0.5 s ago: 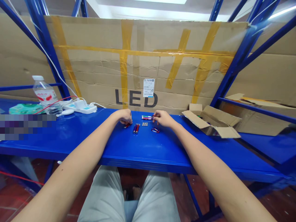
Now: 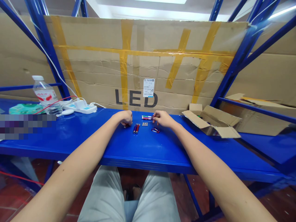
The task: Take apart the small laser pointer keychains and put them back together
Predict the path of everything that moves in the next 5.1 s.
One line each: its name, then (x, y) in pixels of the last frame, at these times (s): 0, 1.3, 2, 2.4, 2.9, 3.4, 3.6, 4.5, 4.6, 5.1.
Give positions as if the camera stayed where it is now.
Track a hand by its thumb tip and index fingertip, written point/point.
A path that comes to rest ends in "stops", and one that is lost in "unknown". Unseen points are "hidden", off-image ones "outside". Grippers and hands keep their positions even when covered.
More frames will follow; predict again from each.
red laser pointer body: (126, 126) (133, 128) stops
end cap with red carabiner: (154, 117) (154, 118) (150, 117) (149, 115) (149, 115) (149, 115) (149, 115) (160, 125) (160, 126) (158, 128)
left hand: (130, 126)/(131, 123) (133, 126)/(134, 125) (149, 116)/(149, 116) (147, 115)/(149, 115) (146, 115)/(148, 115) (146, 115)/(149, 114) (147, 115)/(149, 114) (133, 120)/(133, 119) stops
right hand: (154, 119)/(153, 118) (153, 119)/(153, 119) (149, 117)/(147, 114) (149, 117)/(144, 112) (149, 116)/(144, 112) (150, 117)/(147, 116) (150, 117)/(147, 116) (162, 127)/(160, 126) stops

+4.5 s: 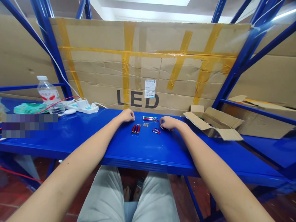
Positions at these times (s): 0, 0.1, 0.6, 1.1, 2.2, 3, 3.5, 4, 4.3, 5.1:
end cap with red carabiner: (155, 121) (155, 121) (155, 121) (155, 121) (156, 119) (153, 119) (153, 115) (153, 115) (152, 116) (155, 117)
left hand: (134, 120)/(134, 120) (133, 121)/(134, 120) (133, 121)/(135, 122) (135, 124)/(135, 124) (148, 119)/(151, 120) (146, 120)/(147, 120) (150, 116)/(151, 115) (150, 113)/(148, 117) (150, 115)/(148, 118) (142, 121)/(143, 121)
right hand: (163, 128)/(161, 127) (163, 128)/(161, 127) (161, 128)/(160, 128) (161, 125)/(160, 125) (157, 122)/(155, 122) (154, 121)/(153, 122) (152, 117)/(150, 115) (153, 115)/(151, 115) (153, 116)/(151, 116) (155, 118)/(155, 118)

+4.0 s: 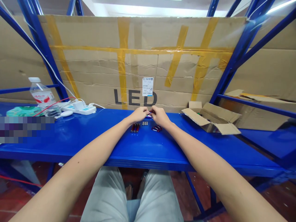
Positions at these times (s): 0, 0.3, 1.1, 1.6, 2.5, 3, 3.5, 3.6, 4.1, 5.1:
red laser pointer body: (148, 115) (147, 116) (142, 116) (142, 114) (143, 117) (143, 117) (141, 113) (137, 111) (123, 123) (127, 126)
left hand: (149, 112)/(146, 115) (148, 113)/(147, 117) (141, 119)/(142, 119) (142, 117)/(143, 119) (143, 120)/(143, 122) (143, 121)/(143, 123) (141, 117)/(143, 117) (138, 116)/(138, 113) (129, 122)/(127, 120) (131, 125)/(130, 124)

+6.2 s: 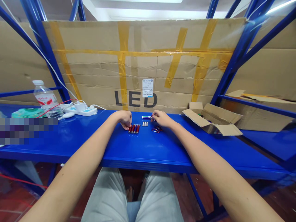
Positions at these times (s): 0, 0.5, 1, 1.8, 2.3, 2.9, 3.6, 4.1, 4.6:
end cap with red carabiner: (153, 115) (150, 114) (148, 113) (149, 114) (157, 120) (165, 126) (162, 127) stops
left hand: (130, 128)/(131, 125) (143, 116)/(143, 114) (147, 112)/(148, 113) (147, 115)/(149, 115) (137, 112)/(138, 111) (130, 120)/(130, 120) (130, 122)/(131, 123) (131, 124)/(131, 125) (142, 116)/(145, 116)
right hand: (153, 116)/(152, 117) (150, 114)/(150, 116) (148, 117)/(143, 113) (150, 115)/(146, 114) (162, 121)/(161, 122) (167, 125)/(164, 125) (165, 126)/(162, 127) (165, 122)/(162, 122) (157, 118)/(155, 120)

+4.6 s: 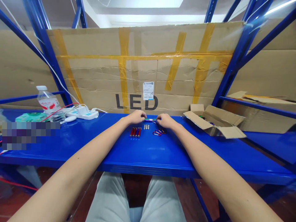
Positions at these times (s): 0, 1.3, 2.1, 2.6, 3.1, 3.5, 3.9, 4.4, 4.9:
purple laser pointer body: (148, 120) (148, 114) (147, 118) (142, 117) (144, 117) (144, 118) (144, 117) (135, 121) (125, 125)
end cap with purple carabiner: (156, 121) (151, 115) (153, 118) (151, 117) (150, 118) (150, 118) (150, 118) (156, 116) (155, 119)
left hand: (143, 119)/(146, 119) (148, 117)/(147, 118) (145, 123)/(146, 124) (143, 120)/(143, 120) (146, 121)/(146, 122) (147, 122)/(147, 123) (147, 122)/(146, 123) (129, 123)/(129, 124) (129, 127)/(128, 126)
right hand: (158, 121)/(156, 122) (150, 118)/(150, 117) (154, 119)/(154, 121) (151, 118)/(150, 120) (150, 119)/(149, 120) (150, 119)/(149, 121) (151, 118)/(149, 119) (157, 116)/(156, 118) (156, 119)/(155, 120)

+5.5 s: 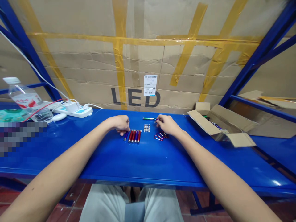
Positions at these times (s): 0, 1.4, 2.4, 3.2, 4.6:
end cap with purple carabiner: (157, 121) (156, 122) (148, 120) hidden (169, 133)
left hand: (129, 131)/(128, 131) (128, 132)/(128, 132) (145, 121)/(147, 121) (137, 116)/(136, 116) (129, 127)/(129, 129)
right hand: (158, 120)/(157, 123) (157, 121)/(156, 124) (149, 124)/(143, 119) (172, 126)/(171, 127) (174, 133)/(171, 133)

